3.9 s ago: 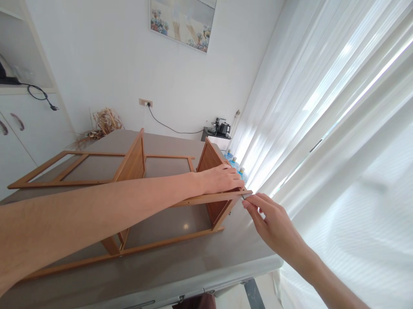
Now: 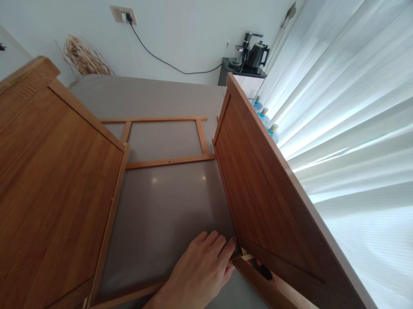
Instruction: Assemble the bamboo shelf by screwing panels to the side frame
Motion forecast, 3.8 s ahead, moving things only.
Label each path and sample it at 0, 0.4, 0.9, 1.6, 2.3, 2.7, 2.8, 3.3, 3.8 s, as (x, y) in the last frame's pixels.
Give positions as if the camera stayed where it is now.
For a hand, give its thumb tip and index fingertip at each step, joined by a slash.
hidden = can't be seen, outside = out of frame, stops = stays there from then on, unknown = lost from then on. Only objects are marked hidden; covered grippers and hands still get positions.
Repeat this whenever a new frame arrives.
small dark screw: hidden hidden hidden hidden (255, 226) (287, 275) (285, 276) (255, 294) (245, 279)
left hand: (232, 266)/(236, 243) (230, 263)/(234, 245) (237, 273)/(236, 255) (241, 283)/(237, 267) (235, 272)/(233, 264) (235, 273)/(232, 264) (235, 274)/(233, 265) stops
right hand: (245, 257)/(243, 244) (246, 255)/(244, 241) (251, 264)/(250, 267) (261, 260)/(252, 253) (256, 228)/(252, 225) (294, 284)/(284, 274) (290, 289)/(282, 280) (263, 304)/(256, 299) (256, 292)/(245, 289)

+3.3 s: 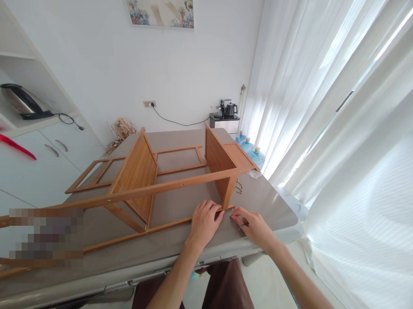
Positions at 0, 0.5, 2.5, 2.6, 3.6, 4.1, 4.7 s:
left hand: (222, 211)/(221, 209) (221, 211)/(221, 208) (219, 211)/(222, 203) (219, 211)/(222, 204) (224, 210)/(221, 196) stops

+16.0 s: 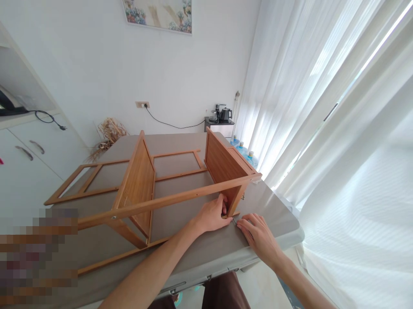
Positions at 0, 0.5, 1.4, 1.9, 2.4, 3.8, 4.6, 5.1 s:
right hand: (242, 226)/(237, 225) (242, 225)/(237, 225) (243, 226)/(241, 228) (241, 226)/(239, 225) (240, 226)/(237, 228) (238, 220)/(239, 222) (237, 219)/(240, 225) (242, 228)/(235, 231)

